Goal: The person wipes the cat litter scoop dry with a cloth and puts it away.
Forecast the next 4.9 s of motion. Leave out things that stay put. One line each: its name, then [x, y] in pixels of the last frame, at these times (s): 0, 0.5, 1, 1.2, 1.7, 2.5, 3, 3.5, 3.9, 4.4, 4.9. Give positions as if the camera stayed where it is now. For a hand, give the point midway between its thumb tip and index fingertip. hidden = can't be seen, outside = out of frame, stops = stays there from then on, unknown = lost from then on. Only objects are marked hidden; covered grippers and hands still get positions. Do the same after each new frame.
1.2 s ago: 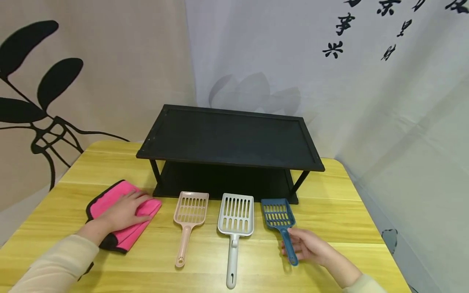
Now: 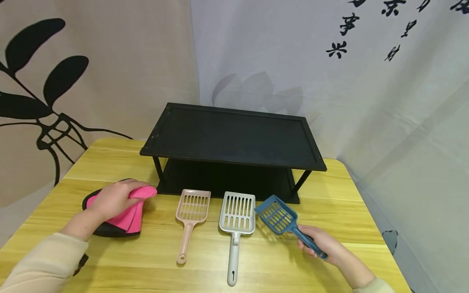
pink cloth with black trim: [122, 210] [130, 205] [149, 208] [157, 209] [176, 204] [210, 210] [213, 211] [213, 212] [213, 209] [202, 204] [218, 205]
blue litter scoop: [285, 222] [283, 215] [277, 214] [274, 215] [262, 216] [245, 218] [248, 215] [246, 214] stops
left hand: [143, 194] [149, 190] [166, 189] [174, 190] [195, 187] [234, 208] [228, 211] [230, 205] [227, 200] [216, 186] [234, 197]
right hand: [290, 232] [290, 224] [283, 222] [280, 223] [268, 223] [246, 221] [247, 218] [246, 218] [248, 219] [253, 221] [248, 220]

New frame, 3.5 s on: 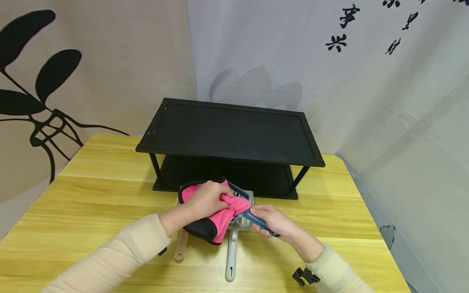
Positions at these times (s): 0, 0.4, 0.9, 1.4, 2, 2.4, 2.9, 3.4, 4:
pink cloth with black trim: [211, 209] [210, 206] [200, 201] [215, 202] [207, 199] [204, 203] [207, 203] [198, 194] [210, 198]
blue litter scoop: [244, 211] [243, 209] [246, 212] [242, 212] [243, 210] [250, 209] [248, 203] [252, 202] [243, 216]
left hand: [228, 202] [225, 197] [214, 183] [232, 194] [221, 182] [214, 188] [218, 188] [205, 176] [222, 184]
right hand: [244, 215] [246, 216] [251, 218] [247, 217] [247, 215] [253, 215] [248, 211] [257, 211] [252, 220]

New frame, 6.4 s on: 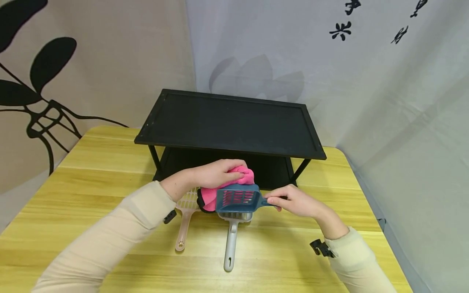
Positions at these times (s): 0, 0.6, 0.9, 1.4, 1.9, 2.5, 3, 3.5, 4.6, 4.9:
pink cloth with black trim: [221, 186] [218, 189] [216, 190] [208, 186] [202, 178] [199, 178] [198, 179] [199, 179] [197, 177] [196, 176]
blue litter scoop: [251, 199] [254, 198] [256, 198] [274, 187] [290, 150] [293, 142] [291, 142] [293, 131] [295, 125] [295, 125]
left hand: [241, 178] [236, 177] [233, 177] [217, 170] [208, 160] [205, 160] [204, 160] [205, 161] [201, 158] [200, 157]
right hand: [260, 203] [264, 200] [266, 200] [285, 194] [297, 166] [299, 156] [307, 163] [305, 152] [302, 155] [282, 177]

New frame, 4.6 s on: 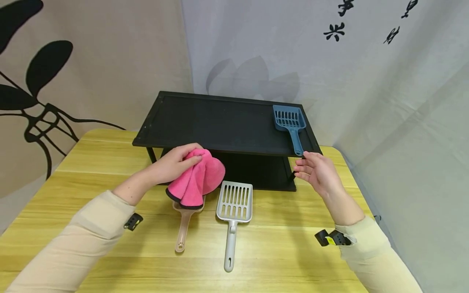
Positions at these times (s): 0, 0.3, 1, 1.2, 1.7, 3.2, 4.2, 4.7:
pink cloth with black trim: [196, 177] [195, 176] [192, 177] [192, 177] [192, 177] [196, 178] [216, 193] [220, 195]
white litter scoop: [234, 215] [234, 215] [234, 215] [234, 215] [236, 213] [256, 197] [246, 198] [248, 195]
left hand: [200, 159] [198, 157] [196, 158] [197, 159] [197, 159] [201, 158] [238, 192] [232, 199]
right hand: [298, 154] [280, 176] [239, 227] [237, 225] [238, 218] [264, 211] [253, 207] [257, 206]

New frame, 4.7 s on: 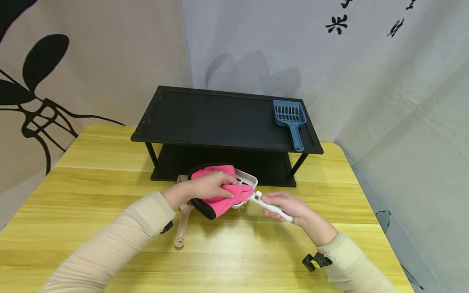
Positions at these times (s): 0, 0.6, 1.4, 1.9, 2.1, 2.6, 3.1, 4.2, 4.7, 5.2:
pink cloth with black trim: [219, 191] [210, 187] [219, 184] [218, 186] [217, 183] [206, 180] [213, 194] [203, 182] [206, 194] [202, 185]
white litter scoop: [247, 191] [245, 189] [240, 192] [243, 194] [241, 192] [239, 194] [237, 201] [248, 193] [248, 184] [248, 184]
left hand: [231, 195] [224, 192] [234, 172] [235, 178] [232, 174] [218, 166] [230, 184] [213, 168] [220, 179] [215, 170]
right hand: [256, 202] [255, 198] [249, 199] [246, 200] [247, 199] [249, 202] [245, 205] [259, 203] [259, 197] [257, 197]

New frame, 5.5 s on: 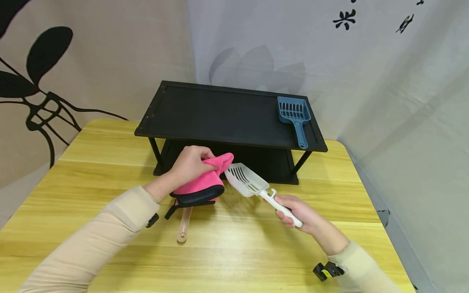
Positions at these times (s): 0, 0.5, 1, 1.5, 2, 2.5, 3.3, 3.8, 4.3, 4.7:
pink cloth with black trim: [201, 180] [208, 175] [214, 182] [219, 180] [224, 190] [218, 188] [203, 174] [195, 168] [194, 170] [190, 167]
white litter scoop: [255, 187] [248, 199] [246, 198] [248, 203] [250, 202] [262, 195] [268, 155] [259, 135] [260, 128] [262, 128]
left hand: [213, 165] [220, 162] [228, 172] [226, 171] [233, 182] [228, 178] [206, 160] [195, 153] [196, 154] [186, 150]
right hand: [265, 202] [261, 205] [261, 203] [265, 206] [268, 202] [280, 199] [284, 171] [270, 152] [271, 145] [275, 161]

